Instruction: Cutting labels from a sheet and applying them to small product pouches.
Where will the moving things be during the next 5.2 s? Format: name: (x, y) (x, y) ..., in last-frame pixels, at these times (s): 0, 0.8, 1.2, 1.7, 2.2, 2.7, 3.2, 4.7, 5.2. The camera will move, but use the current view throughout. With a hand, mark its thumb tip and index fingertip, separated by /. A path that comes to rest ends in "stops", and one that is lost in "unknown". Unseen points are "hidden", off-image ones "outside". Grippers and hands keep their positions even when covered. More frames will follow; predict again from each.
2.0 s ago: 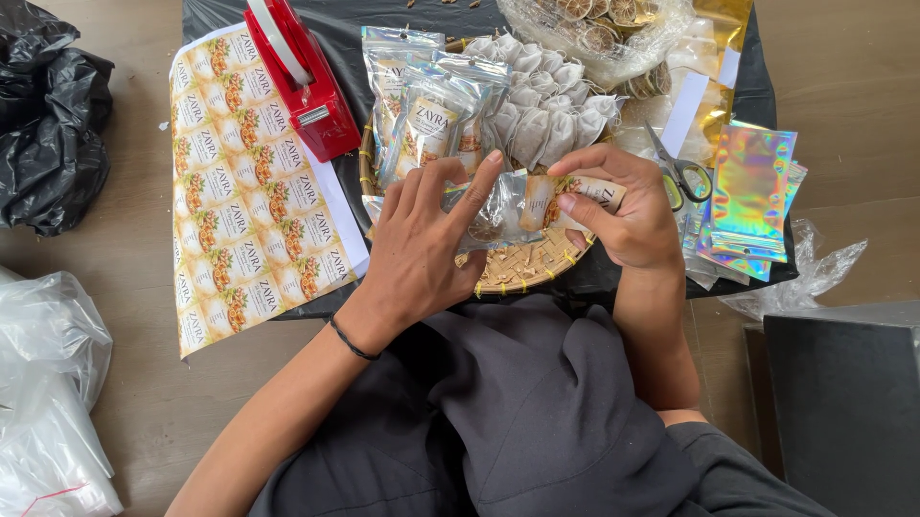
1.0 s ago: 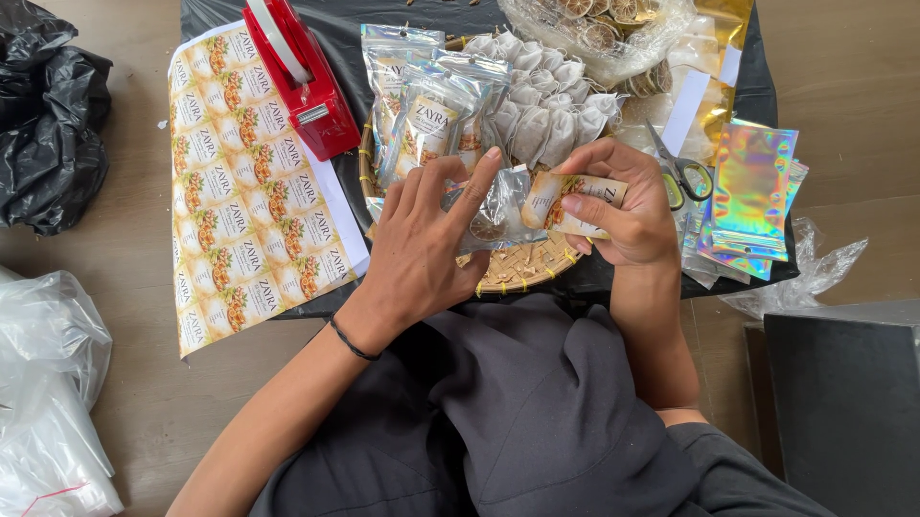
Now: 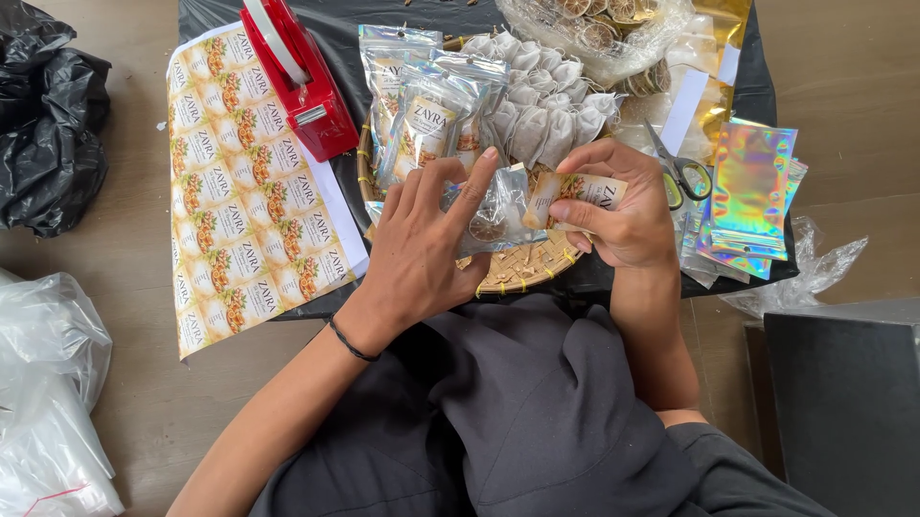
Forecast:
ZAYRA paper label: (575, 198) (564, 208) (562, 212) (566, 214) (571, 218) (563, 215) (567, 217) (557, 209) (557, 216)
clear-front silver zip pouch: (467, 213) (469, 216) (468, 219) (469, 222) (471, 224) (468, 222) (470, 223) (469, 228) (470, 234)
left hand: (475, 251)/(497, 150) (477, 254)/(501, 156) (476, 254)/(507, 160) (475, 257)/(509, 165) (476, 263)/(508, 167) (474, 260)/(505, 166) (474, 259)/(509, 167) (502, 264)/(516, 162) (502, 263)/(518, 170)
right hand: (550, 214)/(562, 171) (541, 211)/(545, 185) (541, 212)/(543, 192) (549, 219)/(552, 196) (557, 219)/(558, 197) (548, 220)/(552, 200) (550, 220)/(551, 198) (536, 221)/(544, 187) (541, 224)/(545, 198)

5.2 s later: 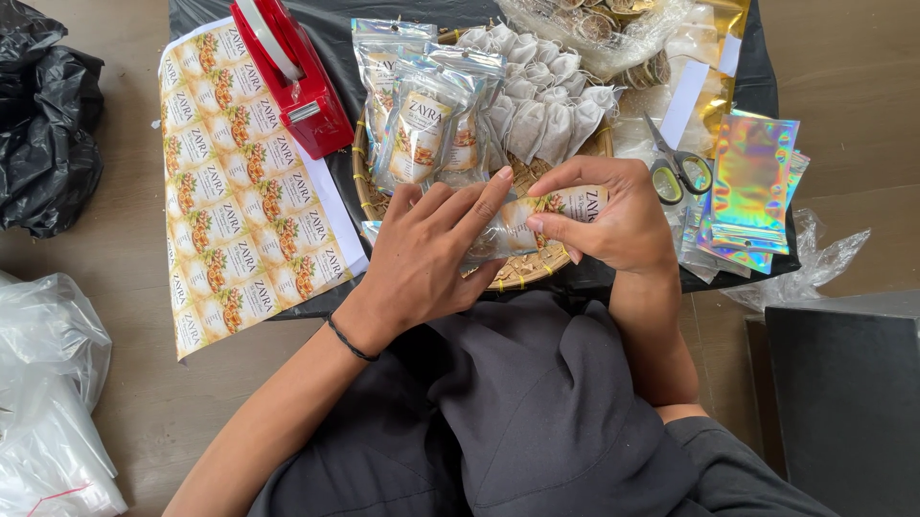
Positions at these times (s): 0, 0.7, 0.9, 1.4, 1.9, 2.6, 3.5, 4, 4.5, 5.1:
ZAYRA paper label: (553, 213) (554, 223) (551, 221) (536, 215) (518, 201) (514, 203) (512, 204) (503, 201) (495, 202) (484, 206)
clear-front silver zip pouch: (466, 231) (465, 238) (466, 237) (464, 234) (453, 219) (452, 213) stops
left hand: (498, 261)/(513, 166) (493, 266)/(517, 171) (494, 269)/(521, 174) (496, 265)/(508, 162) (490, 249)/(489, 148) (492, 248)/(483, 140) (484, 242)/(487, 159) (484, 240)/(483, 156) stops
right hand: (538, 220)/(542, 194) (540, 225)/(529, 202) (540, 226)/(529, 203) (540, 217)/(529, 186) (521, 219)/(528, 163) (511, 221)/(513, 175) (519, 217)/(525, 173) (513, 215)/(525, 157) (502, 214)/(530, 146) (504, 212)/(532, 147)

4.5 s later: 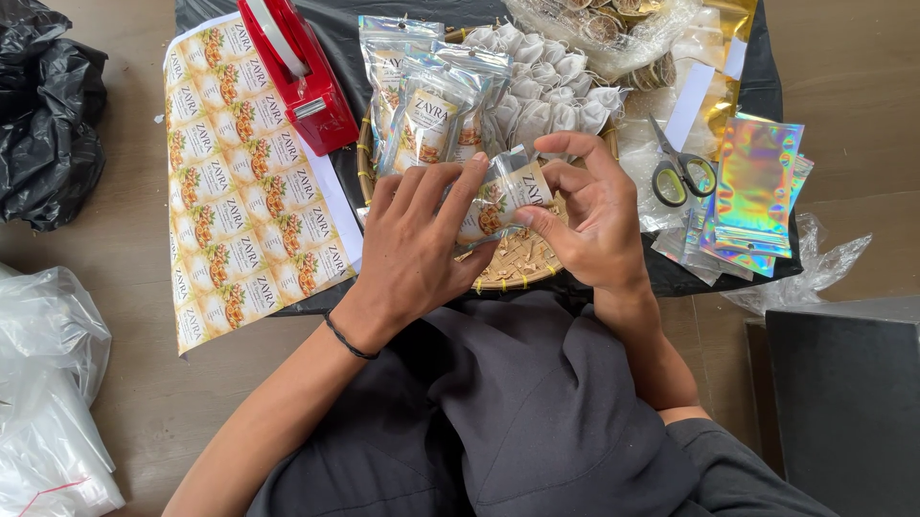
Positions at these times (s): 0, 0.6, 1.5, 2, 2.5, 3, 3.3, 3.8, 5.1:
ZAYRA paper label: (500, 201) (489, 205) (476, 212) (474, 213) (505, 194) (511, 195) (508, 198) (508, 198) (497, 204)
clear-front silver zip pouch: (460, 207) (459, 208) (460, 209) (462, 211) (505, 191) (511, 192) (510, 194) (511, 193) (501, 197)
left hand: (488, 238)/(486, 154) (488, 236)/(487, 155) (488, 236)/(486, 152) (488, 236)/(486, 153) (483, 233)/(469, 145) (483, 232)/(477, 153) (485, 233)/(480, 154) (489, 232)/(478, 153) (483, 229)/(471, 159)
right hand: (508, 214)/(536, 146) (509, 211)/(538, 147) (508, 212)/(540, 155) (502, 221)/(534, 151) (560, 176)/(592, 148) (546, 183)/(589, 162) (547, 186)/(589, 174) (552, 182)/(590, 157) (549, 183)/(579, 175)

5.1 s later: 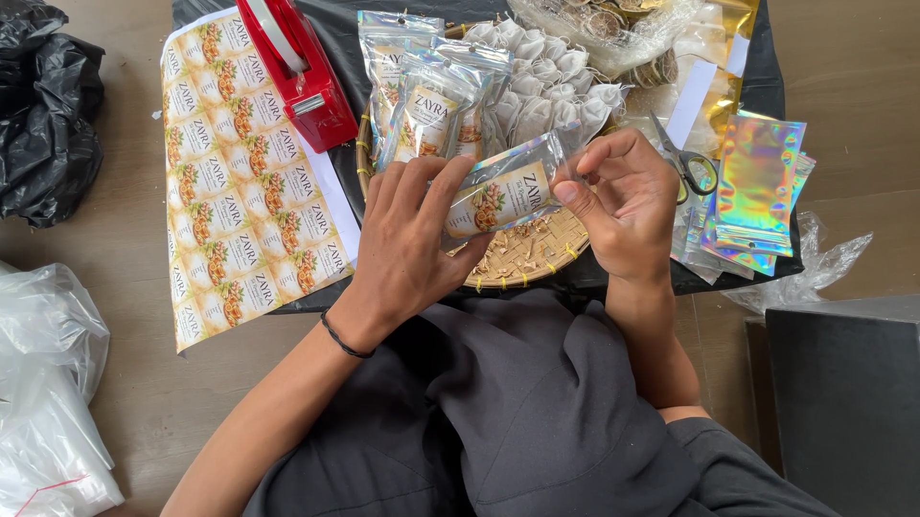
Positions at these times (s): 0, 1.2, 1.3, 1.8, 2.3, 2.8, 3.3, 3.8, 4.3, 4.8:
ZAYRA paper label: (497, 203) hidden hidden hidden hidden (479, 221) (469, 225) (473, 232) (479, 233) (483, 237)
clear-front silver zip pouch: (502, 195) (499, 207) (487, 207) (493, 207) (482, 214) (483, 208) (473, 209) (477, 216) (483, 216) (487, 220)
left hand: (483, 227)/(472, 156) (497, 221)/(503, 184) (485, 213)/(496, 190) (480, 209)/(489, 198) (482, 210)/(491, 199) (465, 195)/(473, 198) (456, 183)/(466, 183) (467, 182)/(470, 181) (467, 186)/(474, 188) (475, 188)/(484, 195)
right hand: (550, 181)/(581, 173) (516, 221)/(513, 221) (519, 210)/(524, 197) (509, 215)/(523, 184) (503, 220)/(496, 185) (498, 217)/(512, 176) (499, 205)/(508, 177) (500, 213)/(502, 173) (502, 209)/(535, 181) (500, 197)/(504, 205)

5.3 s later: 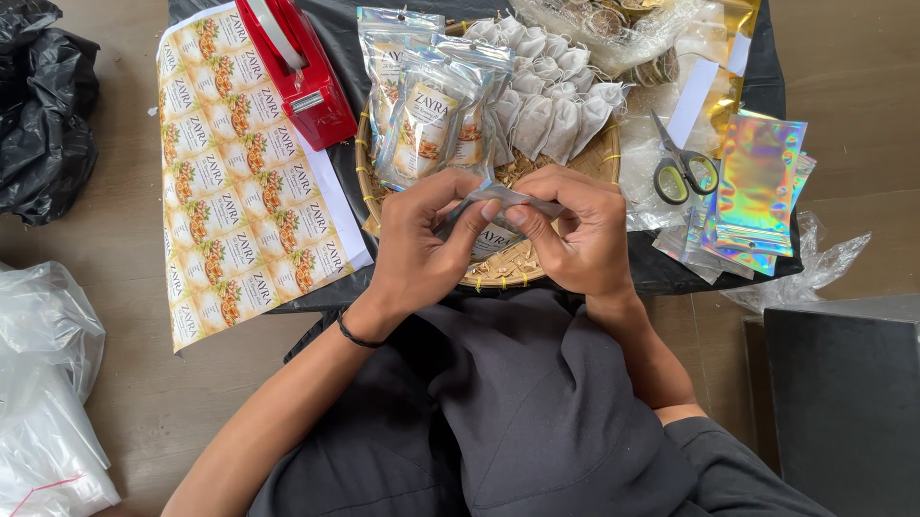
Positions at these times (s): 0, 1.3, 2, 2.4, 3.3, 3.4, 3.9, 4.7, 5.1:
left hand: (489, 192)/(499, 200) (490, 193)/(506, 197) (497, 194)/(509, 198) (497, 194)/(509, 198) (493, 196)/(498, 206) (490, 192)/(496, 202) (502, 207)/(505, 202) (507, 206)/(519, 210) (489, 194)/(498, 204)
right hand: (506, 198)/(510, 209) (511, 198)/(516, 212) (511, 199)/(513, 215) (512, 199)/(516, 215) (523, 198)/(522, 207) (532, 194)/(533, 204) (530, 193)/(530, 208) (518, 202)/(527, 214) (524, 197)/(534, 203)

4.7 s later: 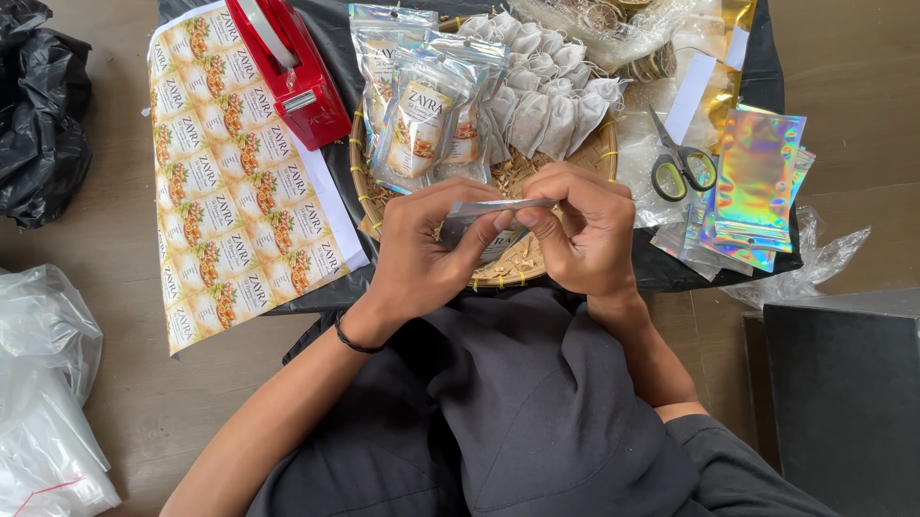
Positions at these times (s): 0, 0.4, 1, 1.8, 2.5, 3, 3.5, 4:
ZAYRA paper label: (497, 244) (488, 230) (441, 193) (383, 157) (373, 149) (392, 148) stops
clear-front silver zip pouch: (492, 228) (497, 216) (438, 174) (377, 142) (363, 135) (381, 133) stops
labelled silver ZAYRA pouch: (420, 112) (420, 112) (420, 112) (420, 97) (386, 87) (398, 90) (392, 98) (389, 102)
left hand: (503, 205)/(515, 210) (484, 194)/(493, 204) (424, 170)/(417, 171) (338, 149)/(327, 144) (365, 165)/(329, 172) (388, 170)/(348, 156) (396, 178)/(361, 145) (390, 172)/(363, 143)
right hand: (515, 201)/(523, 213) (521, 197)/(531, 202) (516, 181)/(505, 165) (421, 131)/(452, 49) (418, 141)/(422, 77) (404, 195)/(398, 101) (398, 197)/(407, 106) (398, 188)/(410, 101)

